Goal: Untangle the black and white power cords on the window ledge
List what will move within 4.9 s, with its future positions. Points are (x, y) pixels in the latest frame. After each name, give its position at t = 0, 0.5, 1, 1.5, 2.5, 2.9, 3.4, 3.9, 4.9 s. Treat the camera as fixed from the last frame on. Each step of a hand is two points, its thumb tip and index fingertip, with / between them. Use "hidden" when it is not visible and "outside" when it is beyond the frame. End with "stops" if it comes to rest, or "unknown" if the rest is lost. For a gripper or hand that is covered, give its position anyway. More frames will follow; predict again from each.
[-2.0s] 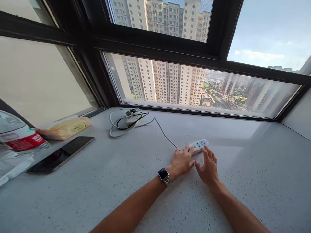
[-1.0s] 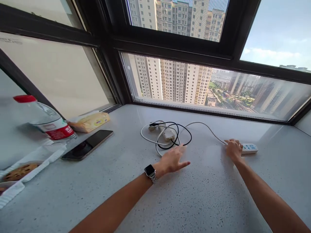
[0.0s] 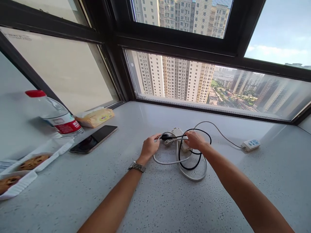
white power strip with blue sockets and white cord: (251, 145) (252, 145) (251, 144) (252, 144) (252, 144) (256, 146) (272, 151) hidden outside
cream power strip with black cord: (181, 139) (182, 141) (183, 142) (186, 145) (184, 139) (187, 141) (188, 145) (198, 135) (257, 144)
left hand: (159, 140)/(162, 135) (152, 137)/(154, 132) (187, 146)/(181, 126) (184, 141)/(191, 131) (212, 155)/(217, 148) (228, 178)/(223, 152) (161, 102)/(160, 119) (91, 63)/(84, 92) (174, 150)/(166, 161)
right hand: (185, 141)/(185, 137) (199, 128)/(199, 130) (202, 136)/(204, 138) (212, 144)/(213, 147) (209, 152)/(211, 151) (246, 137)/(246, 133) (181, 154)/(183, 136) (194, 148)/(195, 144) (237, 155)/(234, 149)

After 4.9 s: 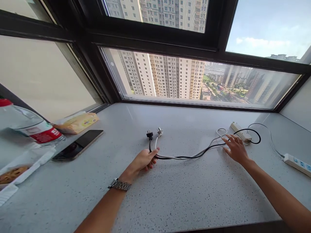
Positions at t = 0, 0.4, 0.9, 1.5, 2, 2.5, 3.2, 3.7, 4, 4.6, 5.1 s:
left hand: (164, 147)/(157, 159) (165, 155)/(162, 148) (181, 153)/(173, 159) (182, 157)/(172, 160) (180, 157)/(166, 160) (188, 177)/(183, 183) (189, 175)/(187, 171) (178, 128)/(182, 135) (148, 125)/(153, 128) (133, 131)/(138, 130) (157, 133)/(156, 140)
right hand: (225, 145)/(222, 140) (226, 138)/(225, 137) (238, 139)/(237, 138) (237, 139)/(237, 145) (242, 138)/(241, 148) (203, 155)/(201, 146) (224, 118)/(220, 123) (203, 148)/(202, 149) (229, 140)/(230, 137) (248, 138)/(246, 140) (237, 137)/(237, 137)

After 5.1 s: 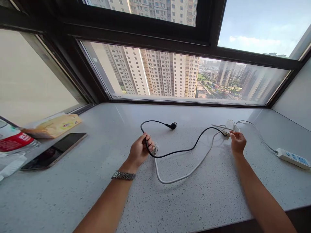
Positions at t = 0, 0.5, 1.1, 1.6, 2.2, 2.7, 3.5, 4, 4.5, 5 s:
white power strip with blue sockets and white cord: (294, 158) (292, 158) (293, 158) (293, 158) (289, 157) (288, 157) (285, 157) (290, 158) (298, 158) (287, 157)
cream power strip with black cord: (228, 129) (228, 127) (228, 128) (227, 130) (224, 131) (223, 134) stops
left hand: (147, 133)/(146, 140) (159, 135)/(153, 146) (174, 146)/(172, 153) (141, 130)/(139, 147) (95, 131)/(86, 161) (74, 132)/(80, 161) (172, 125)/(173, 133) (170, 132)/(172, 131) (159, 133)/(160, 140) (170, 139)/(169, 147)
right hand: (231, 133)/(232, 134) (236, 129)/(231, 128) (225, 135)/(223, 132) (228, 131)/(226, 138) (217, 154)/(213, 149) (223, 106)/(226, 108) (279, 127)/(275, 129) (260, 103)/(264, 105) (259, 123)/(259, 126) (264, 141)/(259, 139)

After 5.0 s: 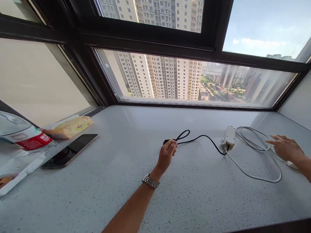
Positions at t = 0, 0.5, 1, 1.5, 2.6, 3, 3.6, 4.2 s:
cream power strip with black cord: (229, 138) (230, 136) (229, 136) (231, 136) (229, 136) (227, 135) (212, 133) (191, 135)
left hand: (176, 142)/(175, 149) (182, 146)/(179, 153) (194, 159)/(194, 163) (178, 134)/(187, 139) (181, 119)/(179, 127) (169, 110)/(169, 119) (136, 103)/(134, 114) (190, 124)/(185, 128)
right hand: (271, 146)/(266, 144) (227, 150)/(231, 156) (208, 142)/(203, 149) (182, 165)/(186, 172) (177, 136)/(178, 122) (182, 134)/(187, 122) (190, 132)/(193, 138) (184, 118)/(179, 115)

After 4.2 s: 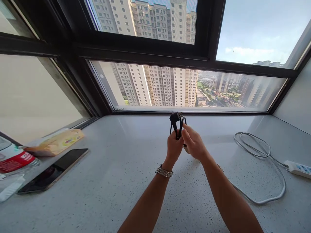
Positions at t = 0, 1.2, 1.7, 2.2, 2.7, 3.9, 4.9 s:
white power strip with blue sockets and white cord: (299, 169) (299, 169) (299, 169) (299, 169) (299, 169) (305, 174) (296, 172)
cream power strip with black cord: (188, 147) (189, 148) (194, 148) (197, 143) (242, 128) (246, 128) (246, 128)
left hand: (187, 133)/(182, 137) (172, 143)/(165, 149) (170, 143)/(164, 149) (159, 134)/(159, 135) (168, 137)/(168, 138) (130, 137)/(131, 151) (86, 114)/(70, 135)
right hand: (181, 129)/(176, 125) (184, 153)/(181, 145) (169, 159)/(172, 152) (181, 158)/(182, 155) (230, 134)/(232, 129) (210, 156)/(220, 160) (224, 146)/(222, 147)

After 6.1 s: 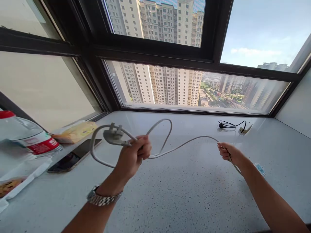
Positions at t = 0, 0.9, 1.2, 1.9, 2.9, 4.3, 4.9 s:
white power strip with blue sockets and white cord: (259, 169) (214, 186) (197, 177) (206, 163) (278, 145) stops
cream power strip with black cord: (245, 128) (245, 128) (245, 128) (245, 128) (245, 128) (244, 125) (256, 126)
left hand: (147, 134)/(137, 150) (141, 164)/(133, 180) (159, 163)/(152, 167) (176, 148)/(175, 155) (180, 152)/(178, 159) (183, 154)/(181, 160) (201, 167)/(198, 153)
right hand: (217, 141)/(221, 149) (192, 200)/(195, 191) (168, 215)/(178, 192) (175, 189)/(183, 169) (243, 150)/(242, 143) (220, 129)/(224, 129) (208, 159)/(208, 160)

